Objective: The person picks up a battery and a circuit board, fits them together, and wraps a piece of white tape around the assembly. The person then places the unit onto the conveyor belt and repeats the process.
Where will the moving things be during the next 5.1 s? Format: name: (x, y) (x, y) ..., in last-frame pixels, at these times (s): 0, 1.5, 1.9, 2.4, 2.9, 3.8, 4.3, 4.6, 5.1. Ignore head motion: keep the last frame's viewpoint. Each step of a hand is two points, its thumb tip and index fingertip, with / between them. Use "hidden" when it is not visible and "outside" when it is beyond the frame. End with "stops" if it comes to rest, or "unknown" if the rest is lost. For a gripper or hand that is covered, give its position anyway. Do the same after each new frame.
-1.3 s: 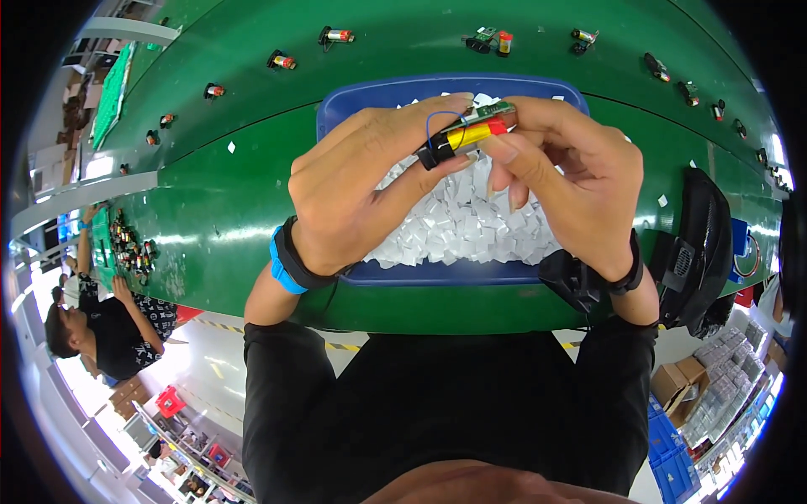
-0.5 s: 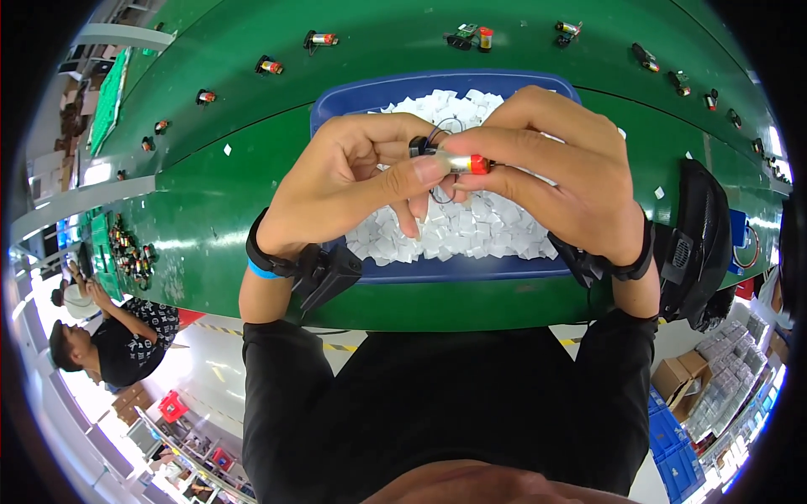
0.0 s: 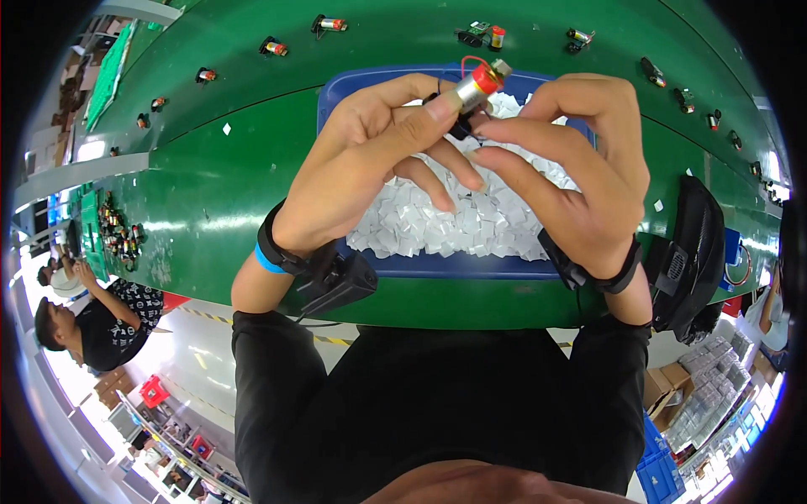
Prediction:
battery and circuit board assembly: (472, 93) hidden (389, 12) stops
battery and circuit board assembly: (483, 37) (458, 30) (468, 78) (462, 110) (460, 101) (452, 107) (459, 124) (470, 132) (474, 156)
left hand: (452, 95)/(478, 109) (451, 42)/(435, 18) (454, 92)/(447, 51) (439, 126)/(438, 112) (451, 114)/(456, 107) (450, 111)/(445, 96) (448, 122)/(446, 90) (451, 131)/(457, 105) (441, 161)/(455, 135)
right hand: (502, 144)/(506, 116) (482, 170)/(471, 161) (497, 98)/(514, 78) (490, 133)/(494, 122) (500, 145)/(499, 126) (502, 112)/(499, 93) (483, 148)/(474, 101) (494, 151)/(491, 106) (499, 171)/(501, 131)

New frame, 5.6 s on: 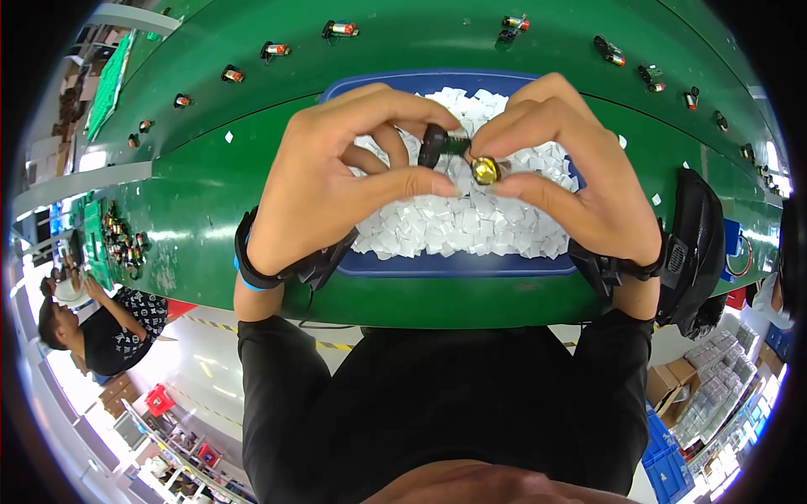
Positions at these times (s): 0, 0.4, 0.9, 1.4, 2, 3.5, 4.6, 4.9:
battery and circuit board assembly: (464, 155) (460, 139) (450, 150) (462, 140) (467, 112) (456, 141) (373, 52) (355, 36)
battery and circuit board assembly: (513, 28) (513, 28) (513, 28) (513, 28) (513, 28) (513, 28) (468, 29) (459, 150)
left hand: (440, 188)/(442, 133) (449, 171)/(434, 108) (440, 141)/(458, 104) (468, 175)/(468, 128) (458, 147)/(448, 90) (461, 150)/(470, 136) (448, 28)/(440, 25) (450, 144)/(451, 134)
right hand: (498, 198)/(493, 159) (492, 173)/(483, 136) (495, 182)/(484, 171) (507, 155)/(506, 141) (513, 150)/(539, 121) (477, 168)/(470, 124) (505, 92)/(525, 81) (489, 143)/(492, 119)

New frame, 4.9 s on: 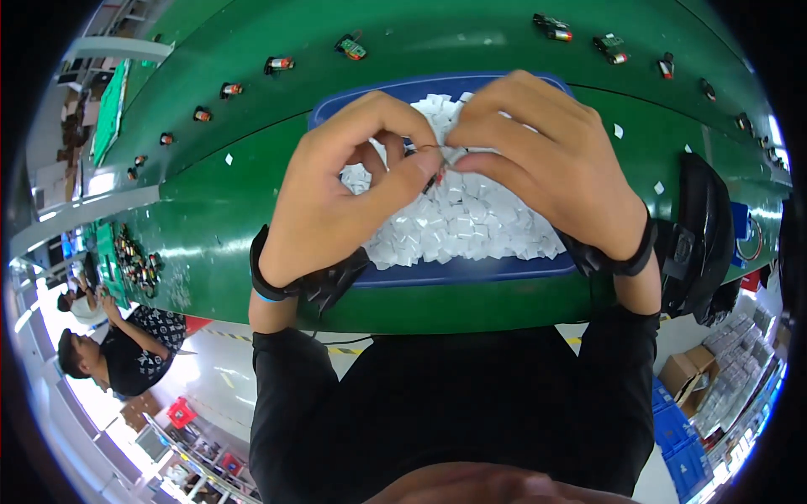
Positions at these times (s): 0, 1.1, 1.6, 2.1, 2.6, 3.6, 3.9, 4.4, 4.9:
battery and circuit board assembly: (432, 164) (423, 129) (433, 121) (417, 124) (429, 123) (457, 146) (442, 154) (425, 152) (426, 149)
left hand: (426, 157)/(426, 147) (422, 162)/(421, 144) (428, 184)/(423, 162) (434, 165)/(434, 128) (432, 151)/(427, 131) (437, 176)/(441, 129) (438, 180)/(435, 121) (424, 185)/(414, 112) (419, 169)/(421, 108)
right hand: (469, 151)/(466, 127) (489, 150)/(471, 139) (503, 149)/(485, 131) (482, 144)/(490, 118) (479, 143)/(481, 123) (478, 155)/(474, 122) (477, 174)/(473, 145) (462, 181)/(455, 155) (477, 171)/(459, 166)

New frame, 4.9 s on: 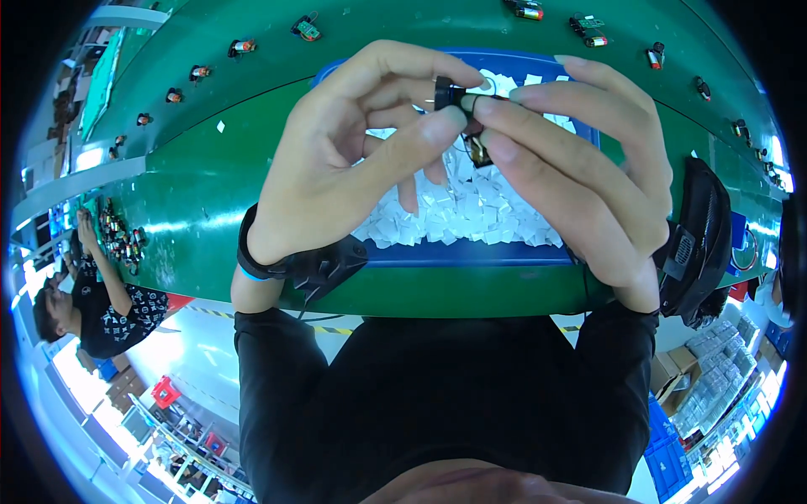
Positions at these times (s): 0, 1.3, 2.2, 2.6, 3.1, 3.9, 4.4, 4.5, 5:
battery and circuit board assembly: (468, 120) (470, 87) (473, 96) (466, 106) (459, 116) (462, 152) (372, 4) stops
battery and circuit board assembly: (523, 8) (523, 8) (523, 8) (523, 8) (523, 8) (523, 8) (523, 8) outside (482, 76)
left hand: (450, 143)/(452, 77) (456, 127)/(457, 62) (460, 136)/(454, 71) (452, 130)/(465, 95) (464, 131)/(465, 115) (470, 168)/(448, 144) outside outside (460, 104)/(439, 56)
right hand: (510, 152)/(502, 143) (477, 138)/(496, 115) (499, 125)/(482, 99) (488, 122)/(499, 80) (490, 132)/(498, 96) (483, 141)/(488, 129) (445, 216)/(509, 203) (445, 214)/(508, 201) (499, 88)/(518, 72)

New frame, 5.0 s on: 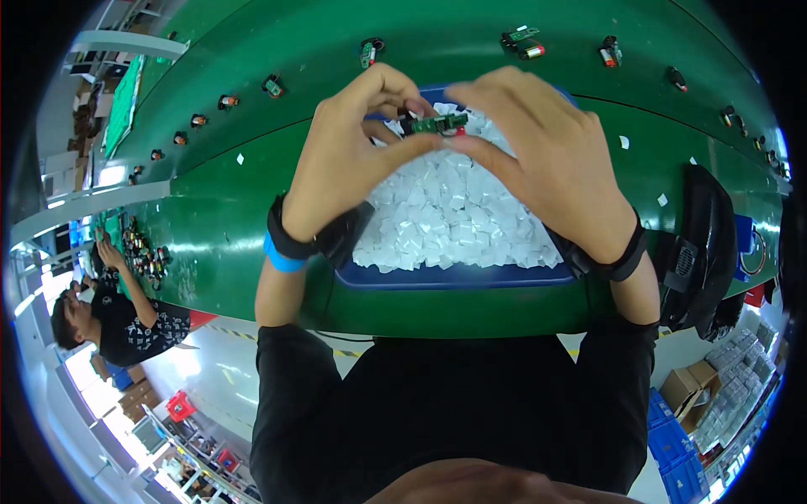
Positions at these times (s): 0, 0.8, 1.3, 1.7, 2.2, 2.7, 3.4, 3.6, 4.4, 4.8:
battery and circuit board assembly: (435, 123) (402, 123) (405, 128) (375, 124) (396, 143) (378, 172) (354, 166) (360, 167) (382, 149) (388, 159)
left hand: (438, 143)/(416, 101) (415, 159)/(411, 125) (429, 170)/(418, 124) (431, 158)/(405, 107) (436, 177)/(411, 123) (419, 186)/(423, 162) (423, 181)/(433, 137) (428, 185)/(433, 144) (418, 155)/(408, 103) (416, 172)/(411, 124)
right hand: (465, 127)/(480, 109) (460, 155)/(452, 133) (471, 142)/(469, 125) (497, 127)/(482, 103) (473, 155)/(460, 120) (471, 175)/(450, 151) (466, 166)/(448, 152) (464, 162)/(445, 153) (445, 158)/(445, 134) (439, 164)/(432, 135)

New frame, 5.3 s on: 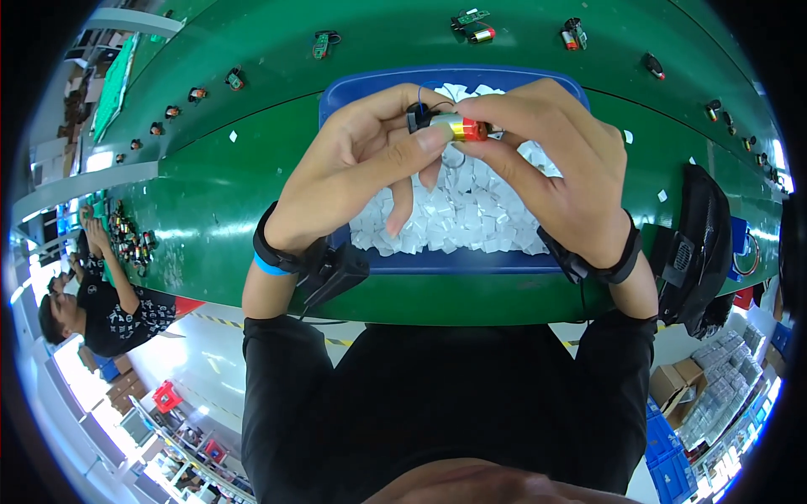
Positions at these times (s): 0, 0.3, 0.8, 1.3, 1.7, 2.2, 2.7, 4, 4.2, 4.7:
battery and circuit board assembly: (450, 126) (437, 138) (400, 95) (364, 58) (335, 32) stops
battery and circuit board assembly: (474, 28) (474, 28) (474, 28) (447, 44) (472, 70) (427, 86) (435, 103) (416, 119) (419, 125) (422, 125)
left hand: (442, 136)/(457, 119) (445, 142)/(448, 135) (415, 11)/outside (432, 58)/(418, 35) (462, 131)/(449, 95) (431, 119)/(426, 87) (440, 126)/(431, 95) (433, 138)/(451, 106) (430, 144)/(451, 110) (456, 162)/(458, 110)
right hand: (473, 137)/(472, 106) (470, 158)/(462, 128) (460, 175)/(500, 170) (474, 118)/(500, 103) (510, 117)/(501, 98) (480, 127)/(476, 107) (486, 109)/(481, 72) (478, 137)/(469, 125) (476, 139)/(467, 132) (483, 137)/(468, 126)

